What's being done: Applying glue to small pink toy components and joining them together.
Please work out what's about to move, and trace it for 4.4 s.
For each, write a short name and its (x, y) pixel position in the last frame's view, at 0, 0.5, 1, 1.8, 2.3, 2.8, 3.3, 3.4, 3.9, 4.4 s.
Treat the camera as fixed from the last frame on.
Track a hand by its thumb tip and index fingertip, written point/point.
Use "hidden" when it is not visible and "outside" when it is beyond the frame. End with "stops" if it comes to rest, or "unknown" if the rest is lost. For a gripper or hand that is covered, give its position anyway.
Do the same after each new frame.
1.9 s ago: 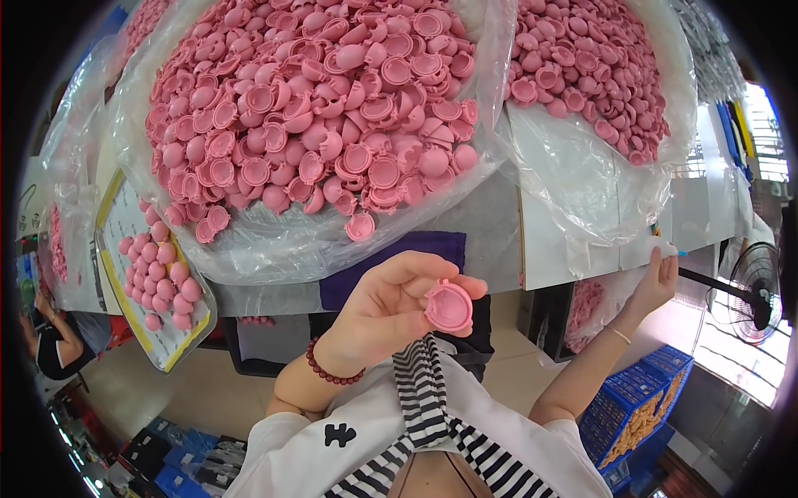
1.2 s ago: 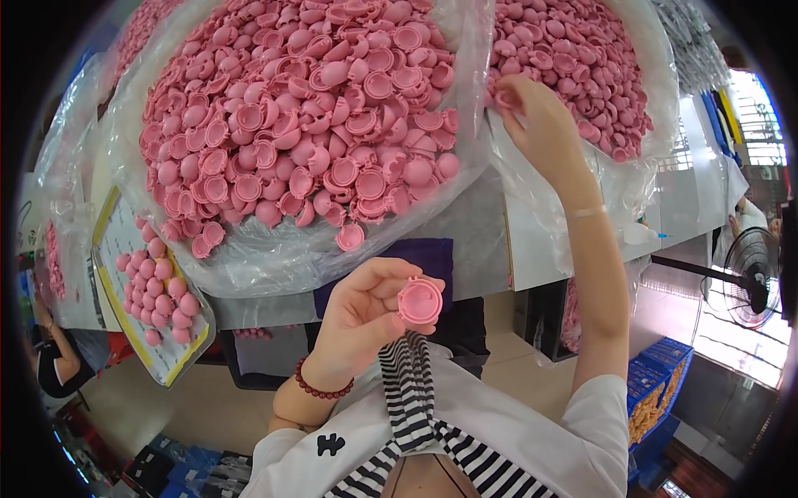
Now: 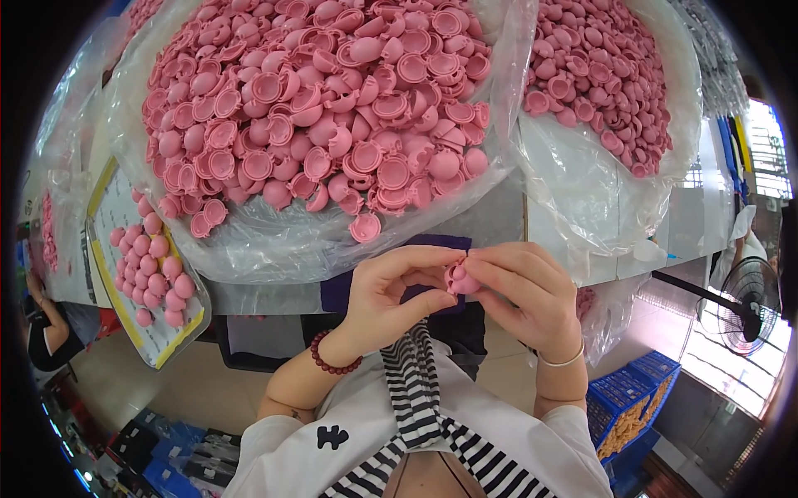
glue bottle with blue nozzle: (648, 250) (648, 250) (648, 250) (648, 250) (653, 250) (579, 282) (539, 258) (544, 263) (553, 278) (555, 292)
large pink half shell: (454, 278) (446, 271) (443, 273) (444, 316) (430, 330) (406, 289) (257, 272) (174, 270) hidden hidden
small pink half shell: (466, 278) (451, 275) (448, 275) (447, 320) (430, 333) (407, 292) (259, 274) (175, 272) hidden hidden
left hand: (449, 300)/(456, 253) (450, 299)/(452, 242) (442, 293)/(450, 248) (448, 338)/(450, 298) (432, 373)/(440, 303) (372, 297)/(446, 269) (279, 293)/(244, 261) (194, 273)/(166, 256) (196, 227)/(177, 203) (272, 200)/(268, 178)
right hand: (481, 289)/(477, 265) (471, 291)/(471, 280) (467, 293)/(465, 282) (659, 277)/(674, 280) (651, 239)/(654, 236) (569, 282)/(576, 245) (525, 258)/(532, 224) (533, 262)/(536, 231) (548, 277)/(551, 243) (549, 297)/(553, 258)

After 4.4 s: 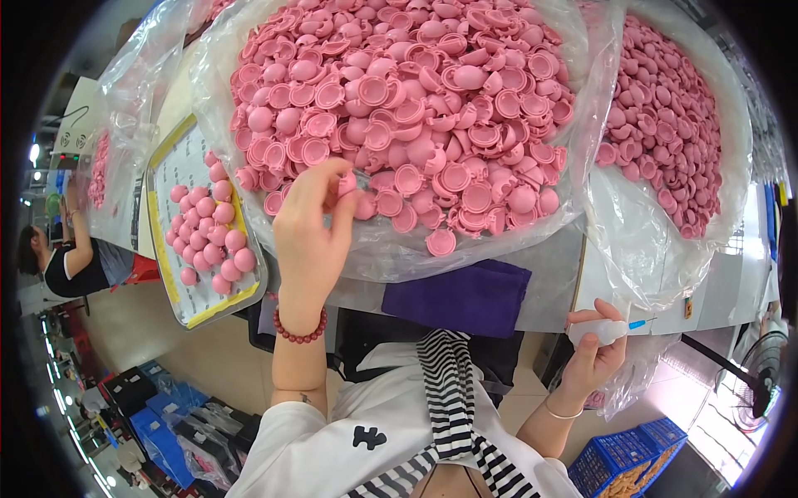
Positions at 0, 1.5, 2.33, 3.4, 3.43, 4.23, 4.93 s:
glue bottle with blue nozzle: (598, 331) (576, 325) (601, 402) (649, 372) (658, 354) (685, 306) (685, 306)
large pink half shell: (347, 187) (511, 318) (514, 335) (505, 333) (503, 333) (508, 327) (498, 311)
small pink half shell: hidden hidden hidden hidden hidden (599, 150) (547, 297)
left hand: (358, 196)/(359, 174) (497, 335)/(516, 289) (488, 359)/(510, 306) (487, 354)/(506, 308) (482, 351)/(503, 303) (492, 352)/(509, 300) (481, 335)/(496, 282)
right hand: (591, 336)/(599, 301) (557, 345)/(582, 285) (541, 455)/(575, 374) (623, 407)/(656, 361) (653, 375)/(676, 347) (619, 195)/(624, 175) (557, 304)/(559, 279)

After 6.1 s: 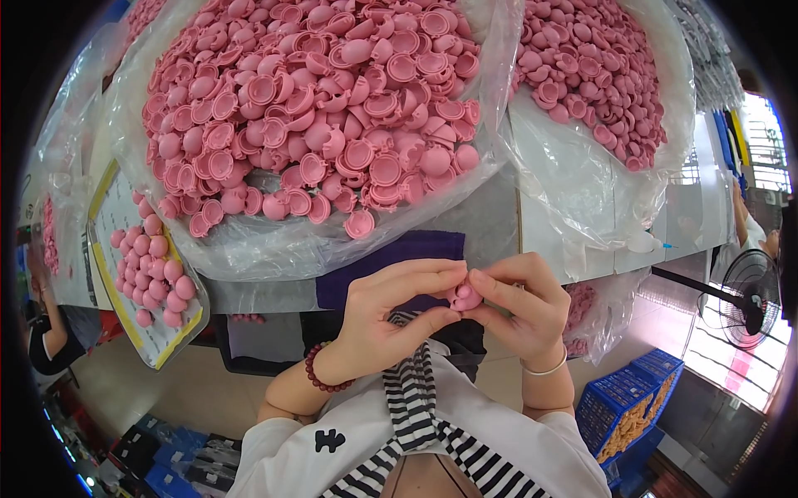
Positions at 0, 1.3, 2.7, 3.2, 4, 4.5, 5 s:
glue bottle with blue nozzle: (643, 242) (643, 242) (511, 310) (479, 275) (476, 286) (515, 280) (535, 290)
large pink half shell: (460, 296) (456, 297) (406, 321) (392, 318) (382, 338) hidden hidden
small pink half shell: (468, 295) (459, 301) (407, 325) (393, 320) (380, 341) hidden hidden
left hand: (453, 316)/(457, 275) (454, 323)/(470, 272) (400, 356)/(417, 302) (403, 355)/(395, 325) (398, 362)/(390, 321) (155, 261)/(146, 242) (218, 220)/(203, 212)
right hand: (466, 310)/(476, 279) (484, 315)/(492, 311) (512, 323)/(501, 287) (482, 288)/(467, 259) (481, 299)/(468, 270) (523, 287)/(509, 261) (540, 303)/(527, 272)

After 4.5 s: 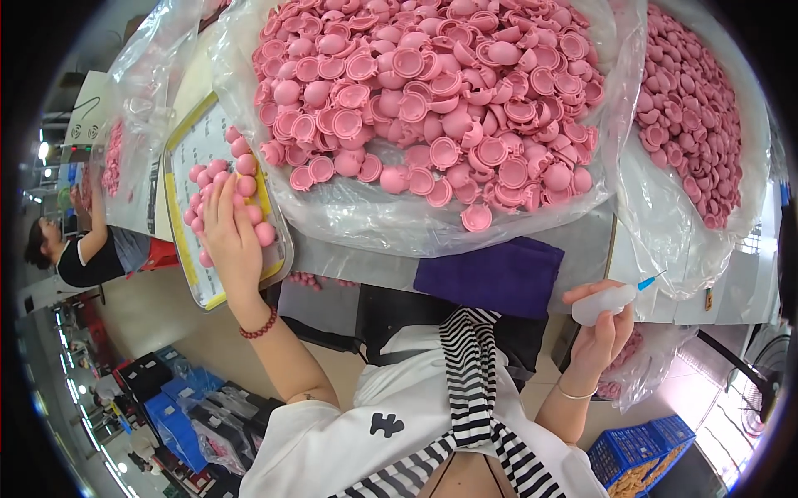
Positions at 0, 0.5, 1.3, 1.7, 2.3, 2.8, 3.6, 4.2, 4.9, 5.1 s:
glue bottle with blue nozzle: (605, 304) (623, 317) (609, 334) (671, 336) (639, 374) (646, 366) (705, 321) (713, 298) stops
large pink half shell: (320, 169) (321, 164) (544, 311) (547, 309) (547, 314) (547, 315) (537, 307) (538, 304) (531, 292) (542, 291)
left hand: (242, 201)/(235, 180) (329, 177)/(314, 164) (533, 326)/(558, 281) (523, 334)/(546, 276) (522, 336)/(543, 285) (523, 340)/(546, 286) (508, 322)/(538, 273) (520, 341)/(531, 281) (514, 323)/(525, 263) (526, 319)/(538, 260)
right hand: (608, 313)/(598, 286) (620, 330)/(611, 300) (575, 358)/(578, 312) (638, 380)/(647, 318) (571, 432)/(598, 354) (590, 446)/(607, 346) (706, 334)/(719, 328) (715, 312)/(725, 319) (601, 284)/(604, 267) (594, 290)/(601, 268)

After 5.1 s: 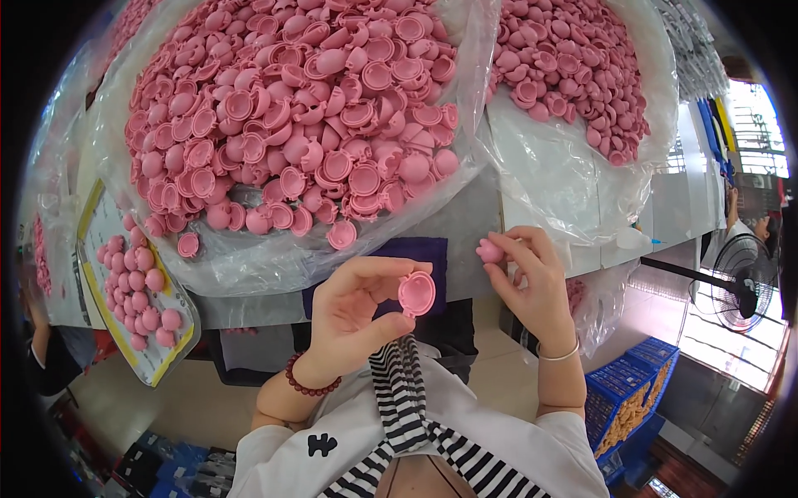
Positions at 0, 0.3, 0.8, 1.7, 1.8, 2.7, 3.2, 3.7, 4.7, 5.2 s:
glue bottle with blue nozzle: (632, 238) (632, 238) (632, 238) (632, 238) (632, 238) (636, 238) (495, 298) (494, 245) (494, 216) (494, 216)
large pink half shell: (416, 294) (430, 286) (433, 288) (435, 306) (434, 311) (307, 308) (333, 337) (375, 308) (387, 280) (375, 306)
small pink half shell: (490, 250) (470, 295) (441, 289) (440, 308) (439, 313) (309, 312) (335, 340) (376, 311) (389, 282) (376, 310)
left hand: (411, 324)/(405, 263) (424, 313)/(424, 264) (435, 315)/(434, 265) (442, 327)/(446, 281) (441, 333)/(445, 287) (268, 318)/(318, 281) (332, 370)/(351, 317) (378, 336)/(379, 282) (398, 299)/(383, 272) (382, 327)/(352, 297)
right hand: (495, 266)/(494, 243) (468, 301)/(472, 272) (448, 301)/(450, 275) (453, 315)/(456, 310) (454, 320)/(456, 316) (639, 231)/(636, 232) (505, 305)/(490, 277) (482, 252)/(494, 235) (415, 285)/(415, 272) (466, 262)/(469, 249)

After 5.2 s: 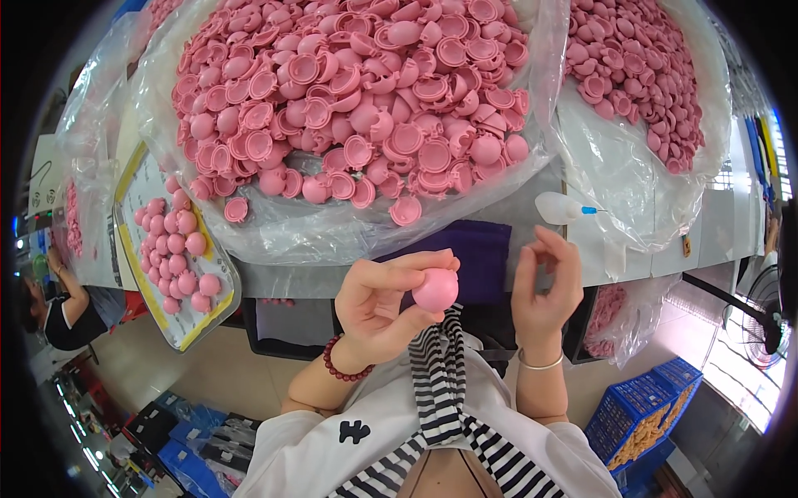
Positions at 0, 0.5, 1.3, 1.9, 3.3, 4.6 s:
glue bottle with blue nozzle: (559, 208) (559, 208) (560, 299) (581, 290) (596, 357) (714, 259)
large pink half shell: (435, 289) (212, 281) hidden hidden hidden hidden
small pink half shell: (436, 293) (214, 283) hidden hidden hidden hidden
large pink half shell: (236, 209) (236, 209) (387, 307) (489, 286) (492, 309) (509, 320)
left hand: (439, 312)/(414, 276) (216, 288)/(211, 276) (381, 298)/(374, 281) (468, 295)/(482, 254) (473, 331)/(490, 283) (488, 347)/(499, 294)
right hand: (526, 253)/(532, 240) (576, 254)/(591, 245) (558, 319)/(533, 274) (569, 322)/(565, 249) (595, 428)/(580, 310) (631, 117)/(643, 102)

